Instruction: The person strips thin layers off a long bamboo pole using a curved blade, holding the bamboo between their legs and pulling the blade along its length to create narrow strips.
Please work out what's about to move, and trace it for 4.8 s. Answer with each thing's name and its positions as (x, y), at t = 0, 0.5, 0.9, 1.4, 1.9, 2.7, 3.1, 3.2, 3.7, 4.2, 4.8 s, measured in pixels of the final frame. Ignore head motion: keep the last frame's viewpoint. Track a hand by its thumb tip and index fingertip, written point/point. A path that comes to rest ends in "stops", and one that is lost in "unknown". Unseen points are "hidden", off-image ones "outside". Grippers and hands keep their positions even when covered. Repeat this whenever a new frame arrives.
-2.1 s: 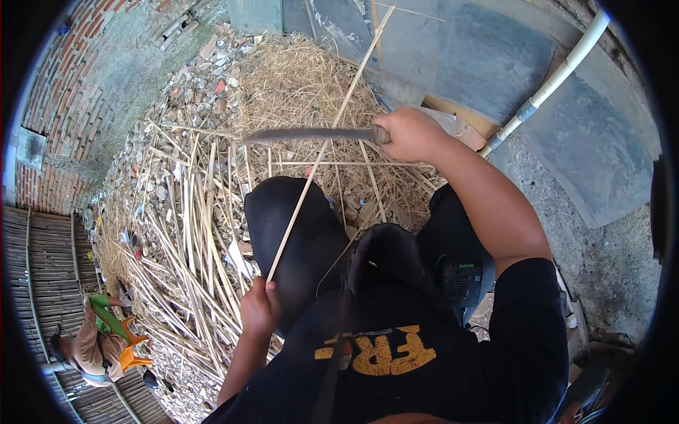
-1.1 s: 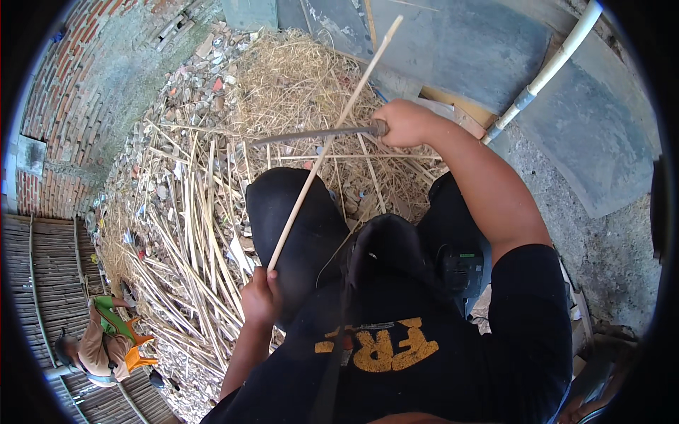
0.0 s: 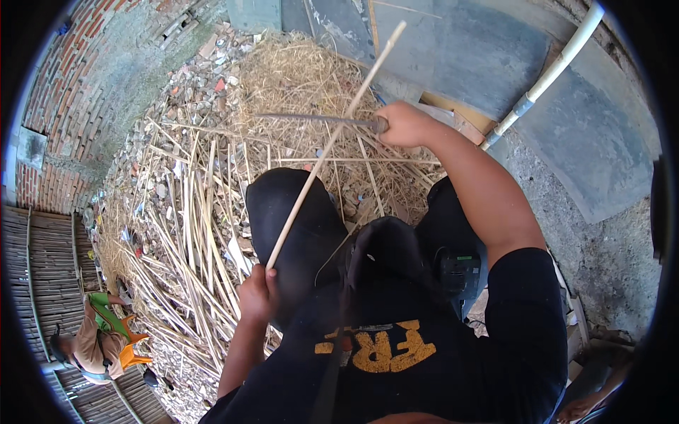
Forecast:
machete with curved blade: (323, 119) (320, 121) (321, 110) (326, 109) (311, 139) (311, 132) (317, 118) (312, 140) (321, 133) (336, 93) (320, 136)
left hand: (272, 271)/(264, 279) (271, 271)/(263, 279) (270, 270)/(264, 279) (270, 272)/(263, 280) (271, 271)/(263, 279) (268, 272)/(262, 282) (265, 270)/(262, 281) (267, 270)/(263, 280) (262, 281)/(260, 289) (261, 284)/(256, 293) (257, 289)/(254, 295)
right hand: (382, 140)/(384, 135) (385, 136)/(380, 127) (385, 130)/(384, 122) (390, 128)/(386, 119) (382, 140)/(379, 135) (383, 137)/(378, 129) (386, 132)/(379, 121) (388, 135)/(379, 123) (390, 135)/(388, 126) (395, 122)/(391, 115) (392, 136)/(390, 130)

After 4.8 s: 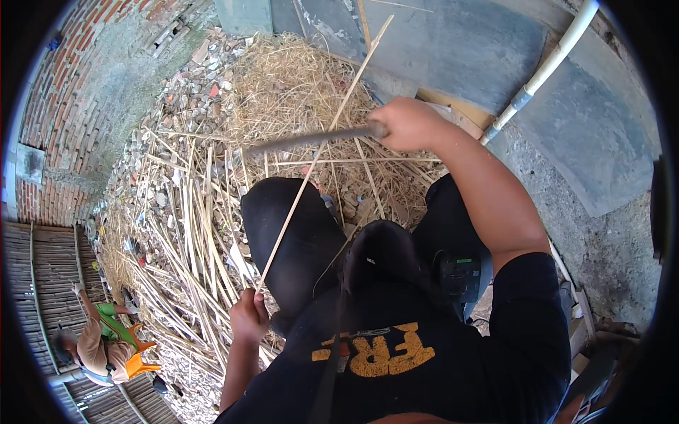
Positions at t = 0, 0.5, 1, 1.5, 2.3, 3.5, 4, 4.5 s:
machete with curved blade: (316, 138) (311, 144) (365, 72) (328, 104) (324, 113) (318, 134) (346, 83) (347, 82)
long thin bamboo strip: (303, 187) (304, 187) (314, 176) (305, 173) (306, 187) (308, 187) (311, 182) (313, 183)
left hand: (259, 294)/(256, 300) (259, 293)/(255, 299) (270, 292)/(255, 291) (259, 286)/(268, 296) (269, 278)/(270, 290) (261, 285)/(263, 303) stops
right hand: (390, 135)/(387, 128) (390, 137)/(387, 132) (404, 108)/(403, 95) (393, 123)/(394, 113) (395, 129)/(389, 116) (391, 131)/(383, 117) (402, 112)/(396, 104) (405, 111)/(404, 102)

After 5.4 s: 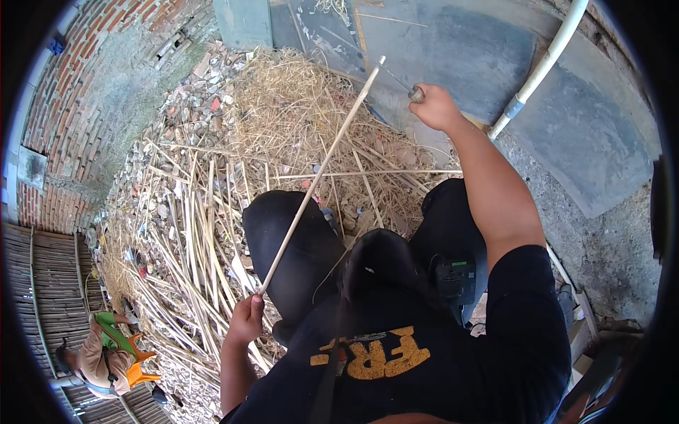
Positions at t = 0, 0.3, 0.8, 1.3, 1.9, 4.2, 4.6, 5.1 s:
machete with curved blade: (369, 59) (319, 145) (325, 125) (336, 97) (350, 79) (333, 87) (336, 78) (312, 108)
long thin bamboo strip: (311, 191) (312, 195) (304, 192) (306, 193) (306, 194) (295, 190) (274, 191) (265, 214)
left hand: (258, 295)/(261, 313) (261, 296)/(264, 313) (260, 292)/(263, 313) (258, 292)/(262, 312) (256, 292)/(260, 313) (282, 287)/(262, 279) (275, 254)/(267, 250) (260, 263)/(268, 274)
right hand: (410, 106)/(408, 98) (389, 135)/(387, 126) (388, 138)/(383, 132) (392, 126)/(390, 123) (397, 116)/(393, 107) (390, 114)/(391, 102) (392, 106)/(395, 94) (385, 124)/(381, 108)

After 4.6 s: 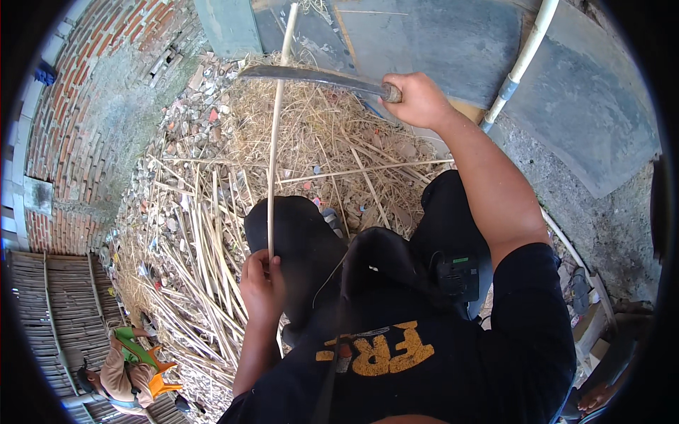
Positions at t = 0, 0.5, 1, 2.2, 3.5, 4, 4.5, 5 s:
machete with curved blade: (321, 77) (300, 111) (307, 147) (313, 147) (333, 104) (335, 95) (340, 90) (386, 65)
long thin bamboo strip: (271, 196) (264, 219) (288, 235) (287, 245) stops
left hand: (277, 258)/(268, 255) (263, 268)/(272, 278) (271, 276)/(270, 294) stops
right hand: (381, 99)/(384, 87) (376, 119)/(370, 103) (375, 142)/(371, 133) (377, 146)/(373, 140) (386, 129)/(380, 121) (391, 120)/(387, 112) (391, 116)/(387, 105) (405, 100)/(406, 94)

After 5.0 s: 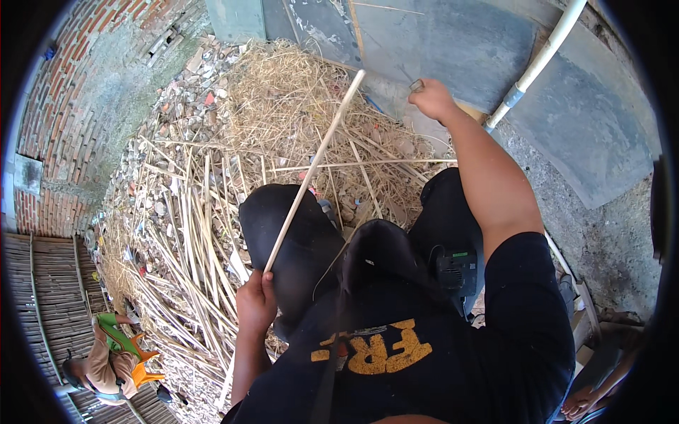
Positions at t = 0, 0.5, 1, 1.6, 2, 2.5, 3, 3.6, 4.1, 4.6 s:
machete with curved blade: (394, 61) (304, 132) (309, 138) (297, 143) (304, 139) (306, 144) (311, 132) (318, 117) (312, 127) (333, 97)
left hand: (267, 272)/(265, 284) (262, 276)/(267, 290) (266, 269)/(268, 283) (269, 269)/(267, 283) (268, 271)/(266, 286) (264, 272)/(267, 284) (268, 265)/(268, 279) (262, 252)/(264, 268) stops
right hand: (410, 97)/(411, 91) (373, 134)/(370, 123) (375, 141)/(371, 135) (365, 142)/(363, 136) (371, 138)/(368, 132) (373, 143)/(369, 134) (378, 136)/(373, 126) (382, 130)/(375, 121) (382, 131)/(379, 123) (383, 125)/(381, 121)

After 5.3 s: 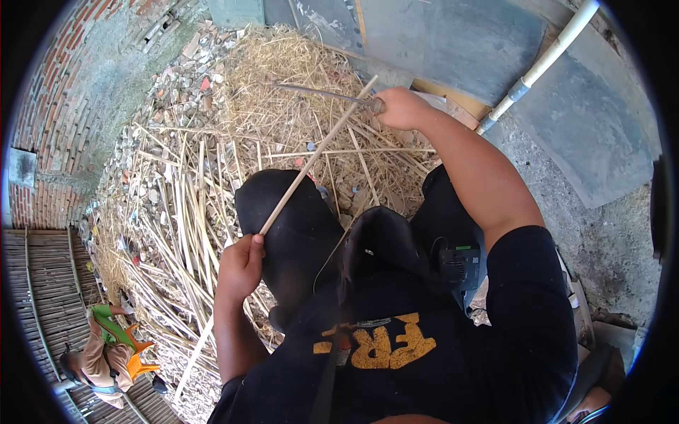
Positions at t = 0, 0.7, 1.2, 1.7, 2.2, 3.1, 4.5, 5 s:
machete with curved blade: (328, 94) (334, 79) (334, 79) (316, 99) (304, 126) (336, 79) (311, 127) (340, 79)
left hand: (261, 235)/(258, 254) (257, 246)/(249, 262) stops
right hand: (383, 118)/(378, 114) (390, 109)/(388, 103) (396, 103)/(390, 94) (384, 116)/(377, 102) (376, 124)/(371, 117) (390, 111)/(389, 108) (381, 126)/(379, 121) (389, 110)/(385, 99)

